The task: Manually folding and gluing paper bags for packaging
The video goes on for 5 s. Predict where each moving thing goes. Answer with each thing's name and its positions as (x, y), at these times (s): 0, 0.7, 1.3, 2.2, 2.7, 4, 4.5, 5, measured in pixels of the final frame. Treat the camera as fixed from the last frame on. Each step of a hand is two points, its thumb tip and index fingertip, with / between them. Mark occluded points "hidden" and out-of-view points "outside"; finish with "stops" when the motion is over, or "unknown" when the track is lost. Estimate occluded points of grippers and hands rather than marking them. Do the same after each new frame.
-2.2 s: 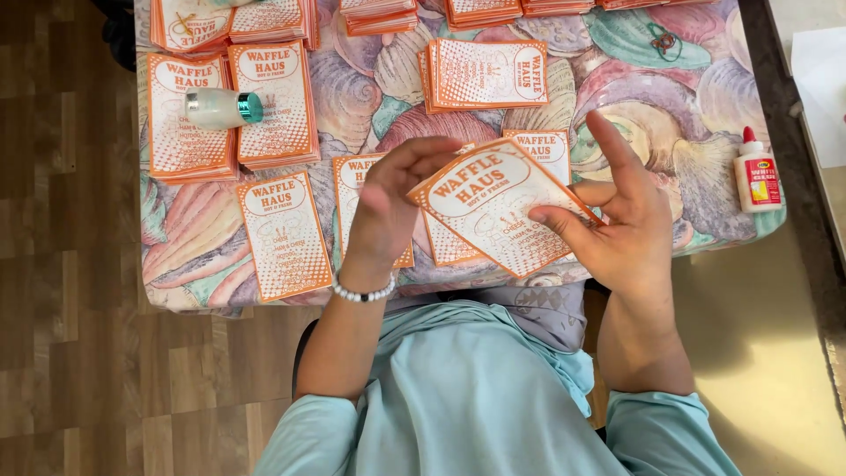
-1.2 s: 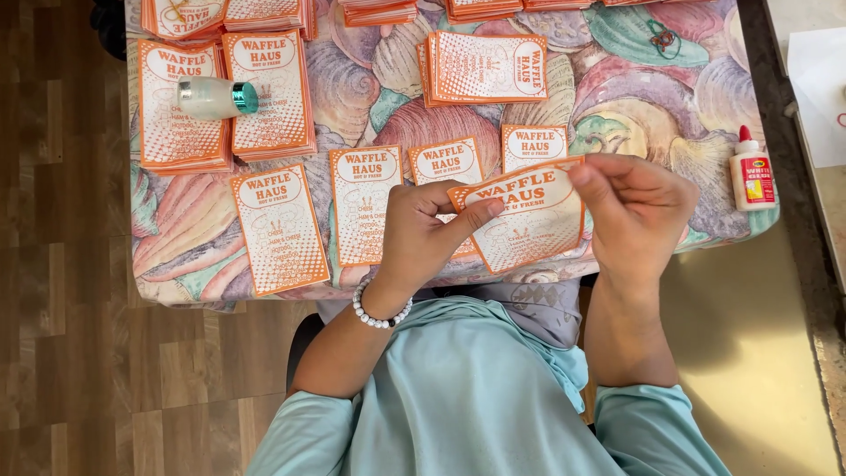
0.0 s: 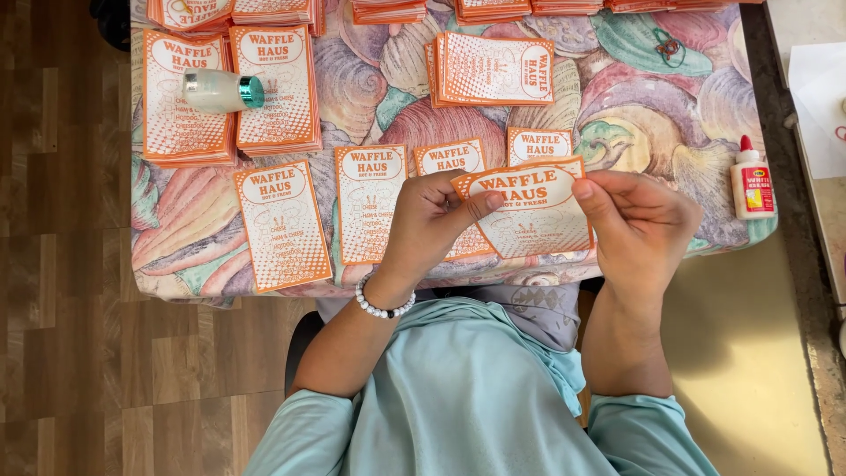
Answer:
orange and white Waffle Haus paper bag: (529, 212) (542, 214) (552, 238) (541, 207) (550, 186) (531, 241) stops
left hand: (501, 197)/(461, 221) (528, 182)/(528, 179) (557, 203)/(553, 206) (540, 213)/(518, 177) (534, 203)/(519, 169) (515, 225)/(512, 201) (521, 229)/(517, 213) (524, 228)/(521, 209)
right hand: (578, 180)/(587, 173) (562, 202)/(574, 196) (567, 202)/(569, 206) (563, 215)/(568, 215) (563, 199)/(564, 206) (555, 228)/(588, 193) (542, 218)/(564, 183) (545, 214)/(562, 177)

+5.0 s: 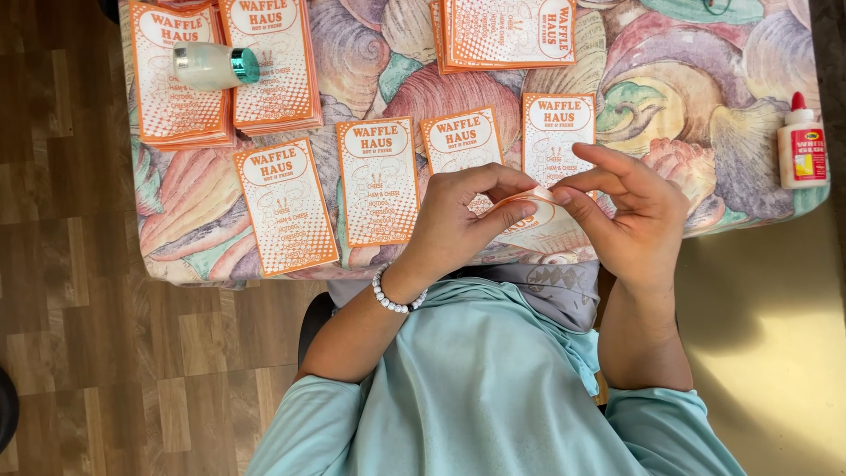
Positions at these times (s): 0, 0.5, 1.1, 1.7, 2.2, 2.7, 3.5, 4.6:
orange and white Waffle Haus paper bag: (546, 222) (560, 227) (559, 230) (556, 242) (554, 245) (554, 246) (552, 242) (557, 230)
white glue bottle with red tip: (802, 148) (802, 148) (837, 148) (656, 170) (640, 162) (633, 167) (640, 180) (749, 166)
left hand: (536, 206)/(533, 185) (538, 201)/(536, 172) (538, 207)/(534, 196) (541, 211)/(535, 198) (542, 215)/(537, 199) (541, 215)/(537, 201) (542, 217)/(537, 206) (528, 210)/(522, 198)
right hand: (560, 189)/(580, 147) (738, 169)/(795, 159) (827, 164)/(833, 164) (702, 188)/(712, 152) (683, 180)/(697, 143) (673, 185)/(683, 151) (678, 188)/(692, 166) (759, 181)/(781, 153)

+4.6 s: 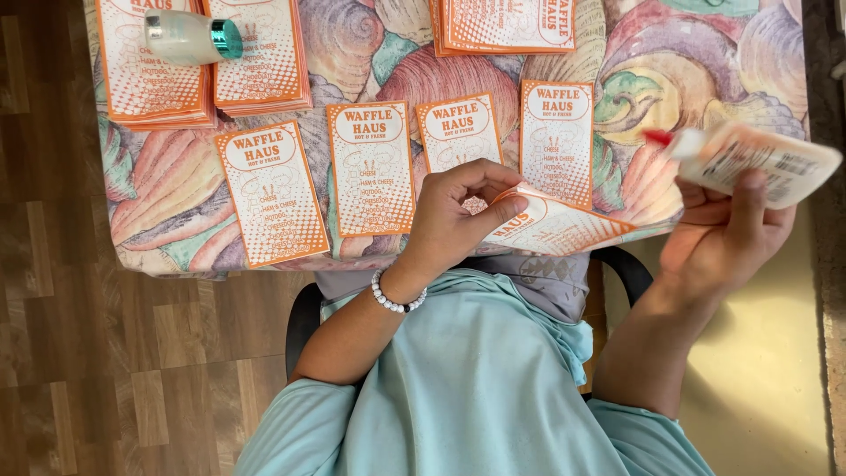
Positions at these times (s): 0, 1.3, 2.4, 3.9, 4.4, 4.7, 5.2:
orange and white Waffle Haus paper bag: (555, 223) (559, 215) (559, 215) (603, 177) (603, 182) (596, 180) (617, 199)
left hand: (526, 202)/(520, 190) (549, 212)/(553, 205) (561, 214)/(566, 214) (593, 128)/(602, 83) (580, 161)/(584, 120) (591, 180)/(601, 142) (612, 192)/(625, 130)
right hand: (753, 176)/(773, 149) (572, 208)/(573, 215) (558, 211)/(564, 220) (709, 214)/(693, 217) (618, 195)/(642, 175) (612, 180)/(613, 183) (615, 194)/(616, 196)

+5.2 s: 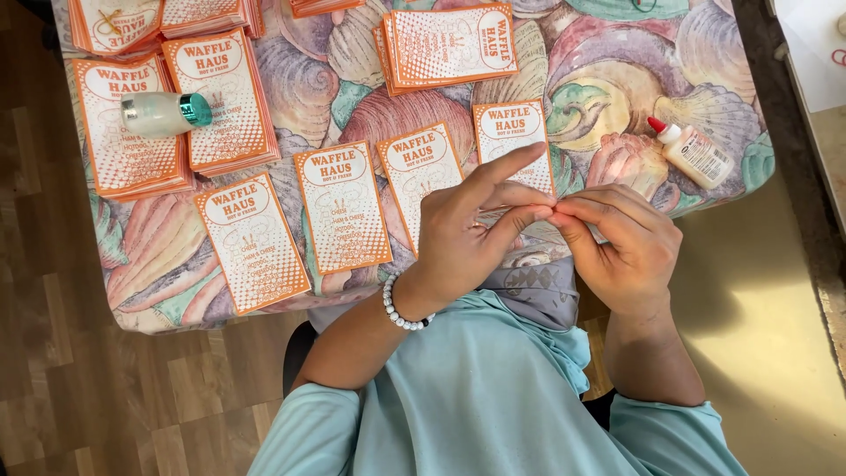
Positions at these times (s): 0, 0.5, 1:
orange and white Waffle Haus paper bag: (551, 212) (544, 212) (514, 205)
left hand: (542, 207)/(536, 151) (488, 185)/(457, 124) (452, 152)/(420, 103)
right hand: (554, 206)/(555, 208) (648, 202)/(649, 208) (659, 165)/(626, 182)

